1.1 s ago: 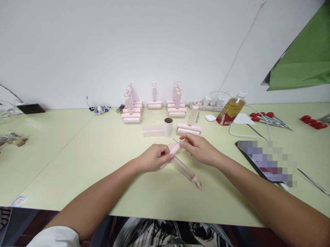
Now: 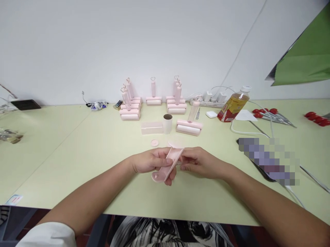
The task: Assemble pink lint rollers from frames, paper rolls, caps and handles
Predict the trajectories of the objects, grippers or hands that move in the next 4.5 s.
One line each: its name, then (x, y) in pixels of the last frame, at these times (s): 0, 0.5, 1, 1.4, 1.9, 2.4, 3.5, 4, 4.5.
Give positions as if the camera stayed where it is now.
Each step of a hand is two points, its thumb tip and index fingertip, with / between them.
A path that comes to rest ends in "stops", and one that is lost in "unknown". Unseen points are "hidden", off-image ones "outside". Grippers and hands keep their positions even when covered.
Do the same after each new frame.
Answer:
pink roller frame: (169, 165) (170, 165) (152, 130) (158, 134) (158, 137) (158, 136) (158, 136) (154, 136) (152, 136)
clear handle tube: (181, 161) (189, 161) (177, 158) (165, 161) (156, 152) (167, 146) (146, 128) stops
pink heart loop cap: hidden hidden hidden hidden hidden (179, 147) (185, 137) (167, 136) (169, 133)
pink round end cap: (171, 144) (171, 144) (171, 144) (163, 146) hidden hidden (156, 142) stops
left hand: (175, 161)/(182, 163) (176, 170)/(179, 169) (148, 130)/(148, 130) (155, 134)/(155, 133) (154, 133)/(155, 132) (164, 149)/(163, 143) (152, 128)/(148, 128) stops
right hand: (180, 168)/(179, 166) (185, 166)/(182, 165) (180, 161)/(174, 156) (170, 164)/(167, 161) (159, 157)/(161, 155) (175, 148)/(176, 153) (181, 139)/(191, 144) (167, 137)/(171, 139) (168, 133)/(171, 135)

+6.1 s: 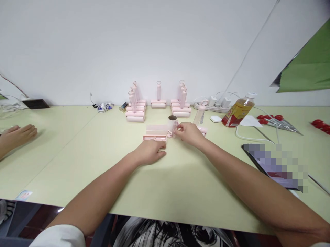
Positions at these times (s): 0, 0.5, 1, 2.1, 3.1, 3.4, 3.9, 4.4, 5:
white paper roll: (172, 123) (172, 123) (172, 123) (172, 123) (165, 125) stops
pink roller frame: (203, 129) (194, 128) (193, 146) (153, 134) (144, 132) (145, 130) (185, 143) (181, 162) (176, 164)
clear handle tube: (199, 117) (199, 117) (177, 141) (132, 133) (127, 126) (129, 123) (165, 147) (171, 176) (167, 180)
pink heart loop cap: (202, 107) (202, 107) (159, 134) (113, 132) (112, 122) (114, 120) (145, 150) (161, 196) (160, 203)
white paper roll: hidden (193, 133) (201, 151) (162, 136) (152, 134) (152, 131) (194, 141) (184, 152) (179, 153)
translucent roller cover: hidden (193, 135) (205, 152) (184, 132) (180, 132) (183, 132) (186, 132) (190, 132) (190, 132)
left hand: (164, 153)/(164, 152) (166, 148)/(164, 150) (183, 160)/(179, 137) (152, 129)/(152, 123) (143, 127)/(147, 123) (144, 124)/(147, 122) (179, 153)/(174, 133) (172, 145)/(171, 139) (171, 153)/(165, 146)
right hand: (174, 132)/(176, 132) (197, 136)/(200, 128) (206, 146)/(204, 124) (188, 136)/(181, 126) (183, 136)/(177, 126) (188, 136)/(182, 126) (189, 143)/(184, 136) (183, 158)/(177, 156) (177, 157)/(170, 151)

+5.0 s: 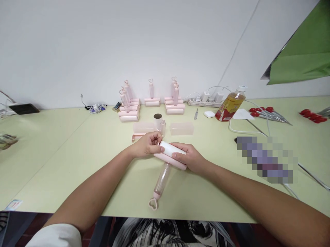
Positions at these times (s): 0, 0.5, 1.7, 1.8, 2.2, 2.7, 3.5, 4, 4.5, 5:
clear handle tube: (162, 178) (158, 178) (167, 171) stops
pink heart loop cap: (154, 202) (147, 199) (161, 193) stops
white paper roll: (172, 151) (174, 149) (180, 151) (181, 151) (180, 149) (172, 145) (172, 146) (176, 146) (182, 139) (166, 140)
pink round end cap: hidden hidden (165, 149) (166, 149) (164, 149) (157, 140) (157, 137) (160, 139) (177, 154) (179, 152)
pink round end cap: hidden hidden hidden hidden hidden hidden (187, 157) (192, 158) (190, 161) (185, 146)
left hand: (165, 151)/(159, 144) (165, 147)/(158, 142) (165, 154)/(168, 144) (165, 155)/(168, 146) (163, 154)/(168, 146) (157, 138)/(162, 136) (160, 135)/(158, 134) (162, 134)/(158, 140) (175, 156)/(181, 153) (165, 142)/(159, 131)
right hand: (171, 155)/(165, 149) (171, 151)/(168, 144) (180, 158)/(172, 145) (180, 159)/(172, 146) (180, 156)/(177, 140) (187, 148)/(174, 140) (189, 156)/(177, 140) (179, 149)/(172, 145) (179, 150)/(172, 150) (183, 150)/(180, 148)

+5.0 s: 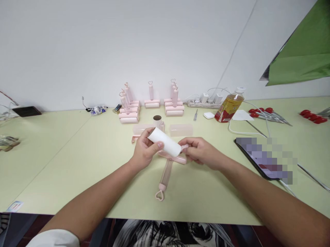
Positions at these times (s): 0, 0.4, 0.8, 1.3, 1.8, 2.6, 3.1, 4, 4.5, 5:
pink roller frame: (173, 158) (173, 158) (173, 158) (173, 158) (173, 158) (172, 161) (167, 154) (167, 166) (166, 151) (192, 138)
clear handle tube: (166, 173) (166, 173) (166, 173) (166, 173) (166, 173) (170, 179) (177, 154) (184, 162) (188, 152) (184, 156)
pink heart loop cap: (160, 193) (160, 193) (160, 193) (160, 193) (160, 193) (170, 204) hidden hidden hidden hidden
white paper roll: (165, 141) (162, 141) (162, 143) (163, 143) (176, 139) (201, 126) stops
pink round end cap: (184, 148) (187, 143) (189, 143) hidden hidden (190, 144) stops
left hand: (164, 143)/(158, 132) (163, 142)/(157, 132) (165, 144)/(160, 134) (165, 144)/(159, 134) (175, 150)/(167, 139) (171, 159)/(168, 161) (166, 146)/(165, 146) (174, 171)/(175, 172) (170, 148)/(170, 149) (183, 142)/(183, 140)
right hand: (182, 151)/(179, 150) (189, 142)/(187, 141) (190, 141)/(183, 139) (190, 148)/(178, 150) (185, 142)/(185, 131) (203, 122)/(210, 110) (179, 161)/(177, 158) (184, 167)/(181, 167) (192, 157)/(185, 152) unknown

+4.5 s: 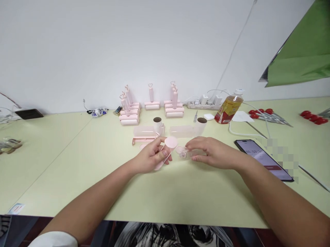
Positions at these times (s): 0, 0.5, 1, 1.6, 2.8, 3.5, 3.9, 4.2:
pink roller frame: (165, 153) (191, 140) (190, 137) (185, 138) stops
clear handle tube: (188, 154) (183, 158) (178, 162) (172, 156) (175, 162) (165, 153) (176, 144) (200, 133)
pink heart loop cap: hidden hidden hidden (183, 156) (186, 160) (202, 135) hidden hidden
left hand: (170, 150)/(169, 151) (183, 143)/(183, 141) (186, 139)/(183, 141) (167, 154)/(168, 156) (179, 164)/(174, 163) (172, 158)/(168, 152) (170, 148)/(162, 146) (176, 155)/(171, 145)

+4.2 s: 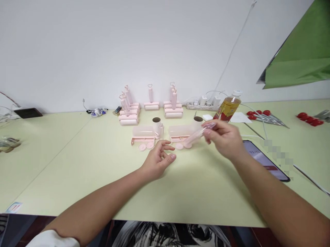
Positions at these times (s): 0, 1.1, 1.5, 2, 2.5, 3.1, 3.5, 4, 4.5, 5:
pink lint roller with heart handle: (152, 102) (152, 102) (152, 102) (152, 102) (151, 101) (182, 112) (169, 149) (165, 155) (145, 138) (154, 133)
translucent roller cover: (152, 108) (152, 108) (152, 108) (152, 108) (152, 107) (199, 117) (180, 150) (175, 157) (172, 155) (168, 158)
left hand: (175, 155)/(170, 145) (168, 154)/(169, 152) (167, 152)/(168, 154) (147, 95)/(147, 87) (150, 94)/(152, 90) (142, 96)/(137, 95) (160, 153)/(162, 149) (171, 164)/(169, 165) (146, 135)/(142, 149) (152, 133)/(159, 141)
right hand: (199, 132)/(200, 130) (198, 128)/(203, 122) (187, 145)/(191, 149) (177, 167)/(177, 167) (177, 165)/(174, 163) (190, 144)/(189, 124) (175, 161)/(176, 145) (170, 169)/(169, 151) (176, 163)/(169, 144) (171, 162)/(167, 146)

